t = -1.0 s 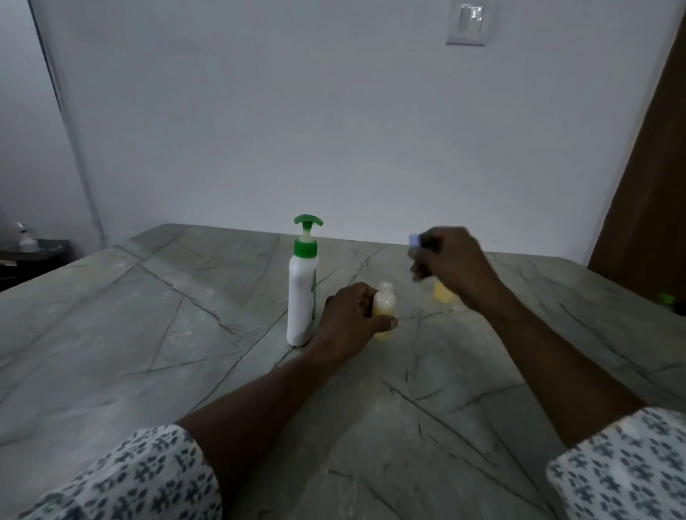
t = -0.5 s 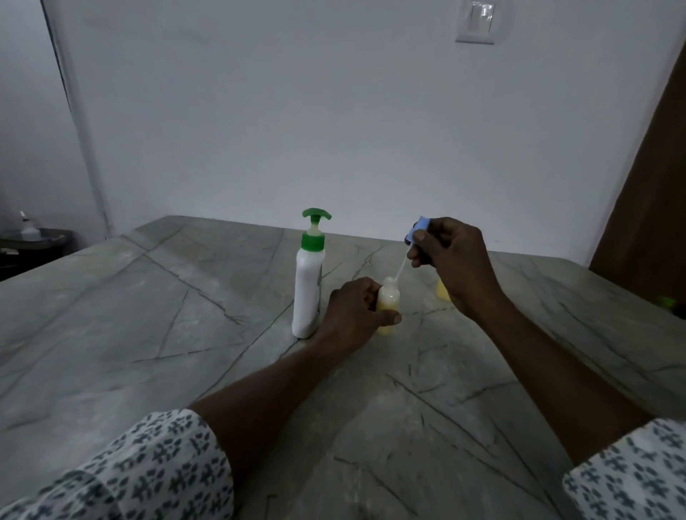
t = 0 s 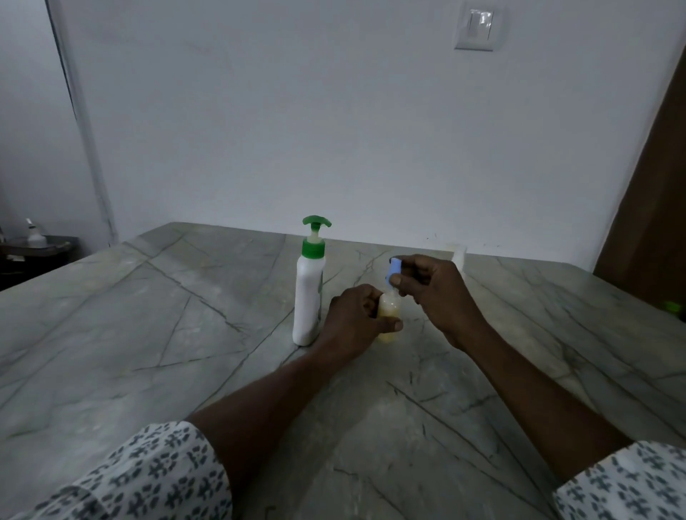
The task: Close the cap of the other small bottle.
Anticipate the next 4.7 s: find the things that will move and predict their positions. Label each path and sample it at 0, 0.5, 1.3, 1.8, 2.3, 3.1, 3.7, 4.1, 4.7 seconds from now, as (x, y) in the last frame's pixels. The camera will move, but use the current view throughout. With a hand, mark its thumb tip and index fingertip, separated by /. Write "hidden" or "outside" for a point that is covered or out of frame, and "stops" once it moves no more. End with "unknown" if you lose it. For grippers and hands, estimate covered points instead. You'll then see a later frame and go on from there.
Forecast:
blue spray cap: (393, 272) (396, 280) (395, 282) (393, 282) (393, 282) (395, 283) (411, 267) (392, 250) (389, 254)
small clear bottle of yellow liquid: (390, 316) (388, 316) (388, 317) (388, 318) (388, 318) (389, 318) (402, 302) (385, 279) (383, 282)
left hand: (404, 323)/(385, 303) (403, 322)/(386, 304) (404, 323)/(386, 307) (405, 324)/(386, 307) (406, 324)/(384, 309) (407, 324)/(385, 309) (398, 325)/(376, 287) (377, 315)/(375, 300) (382, 313)/(379, 299)
right hand: (393, 276)/(392, 258) (393, 286)/(389, 280) (395, 287)/(389, 273) (387, 293)/(388, 284) (386, 289)/(401, 294) (389, 292)/(398, 299) (401, 273)/(406, 272) (386, 256)/(397, 266) (379, 260)/(389, 265)

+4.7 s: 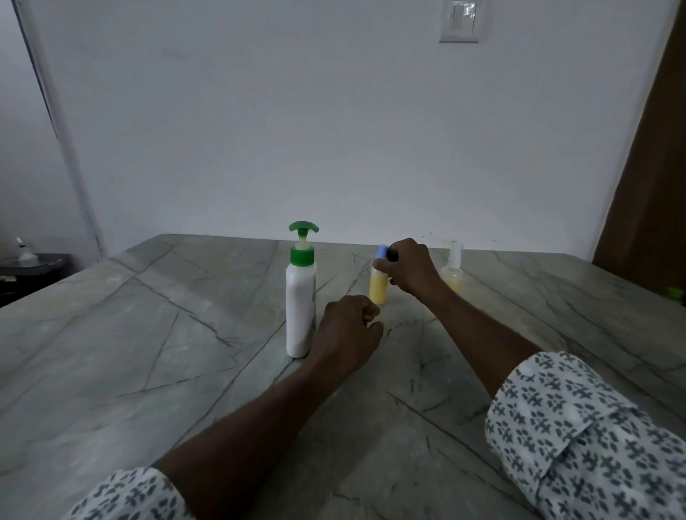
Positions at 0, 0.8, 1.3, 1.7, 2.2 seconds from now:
white soap bottle with green pump: (300, 298) (300, 298) (299, 268) (309, 262) (301, 264)
left hand: (379, 318)/(375, 303) (331, 299)/(265, 283) (313, 298)/(293, 269) (312, 287)/(306, 263) (300, 288)/(298, 263)
right hand: (373, 262)/(384, 267) (400, 292)/(414, 277) (418, 322)/(425, 305) (424, 316)/(428, 300) (422, 317)/(423, 301)

